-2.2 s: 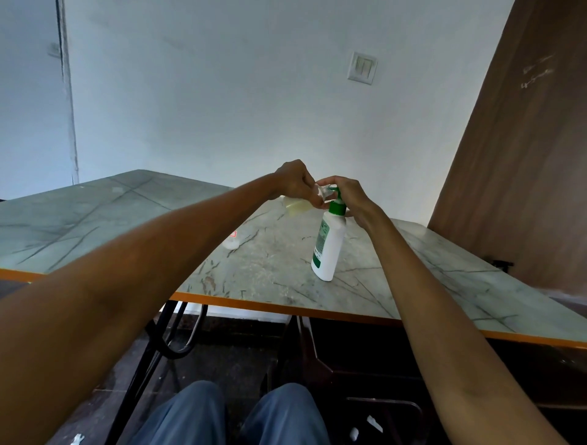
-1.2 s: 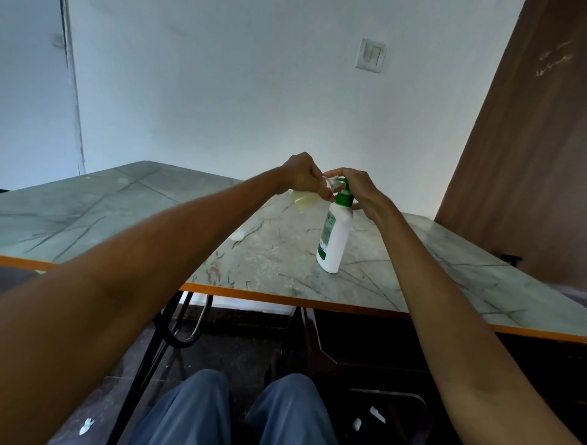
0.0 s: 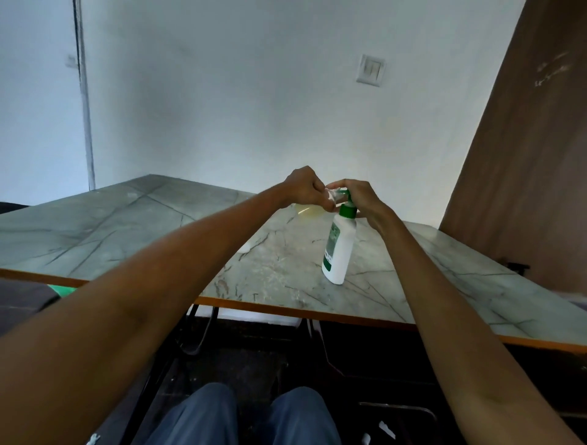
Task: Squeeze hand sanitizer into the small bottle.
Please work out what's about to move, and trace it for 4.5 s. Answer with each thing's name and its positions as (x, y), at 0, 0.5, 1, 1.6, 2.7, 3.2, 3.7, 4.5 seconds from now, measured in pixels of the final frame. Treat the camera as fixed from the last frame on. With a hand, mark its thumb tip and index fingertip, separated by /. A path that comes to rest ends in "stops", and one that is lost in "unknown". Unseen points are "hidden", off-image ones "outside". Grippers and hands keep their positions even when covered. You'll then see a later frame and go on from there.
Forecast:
right hand: (341, 188)/(325, 188) (341, 190)/(326, 190) (346, 191)/(328, 191) (344, 192)/(328, 191) (360, 203)/(352, 185) (356, 211)/(347, 194) (357, 208)/(347, 193) (355, 205)/(345, 194)

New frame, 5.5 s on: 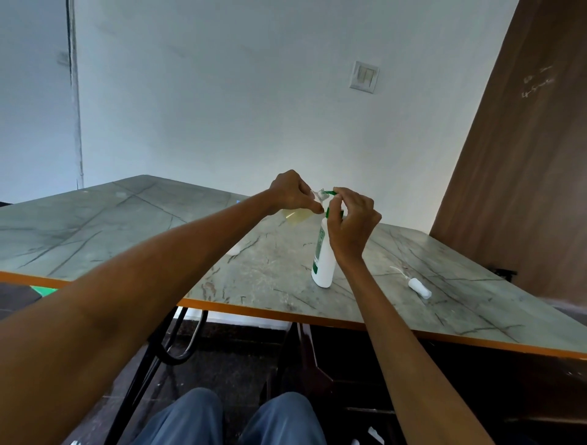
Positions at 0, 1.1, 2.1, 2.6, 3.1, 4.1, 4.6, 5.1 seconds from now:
right hand: (340, 196)/(331, 190) (349, 197)/(336, 193) (350, 202)/(336, 199) (351, 203)/(338, 199) (353, 204)/(338, 199) (351, 185)/(337, 195) (325, 193)/(324, 197) (333, 206)/(330, 212)

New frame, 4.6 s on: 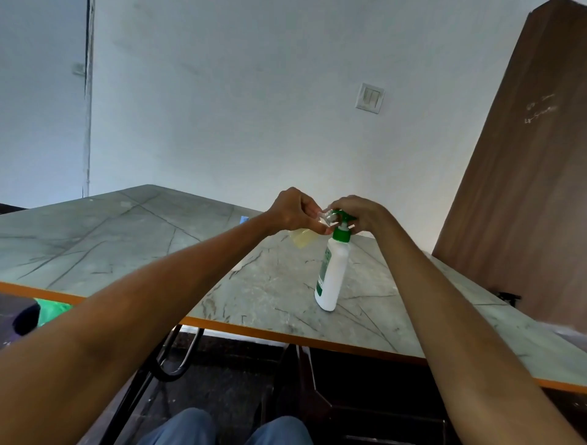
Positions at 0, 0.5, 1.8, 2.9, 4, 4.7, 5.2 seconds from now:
right hand: (330, 212)/(329, 216) (337, 224)/(335, 230) (342, 219)/(337, 231) (344, 220)/(340, 230) (344, 220)/(341, 228) (346, 218)/(338, 228) (348, 218)/(343, 226)

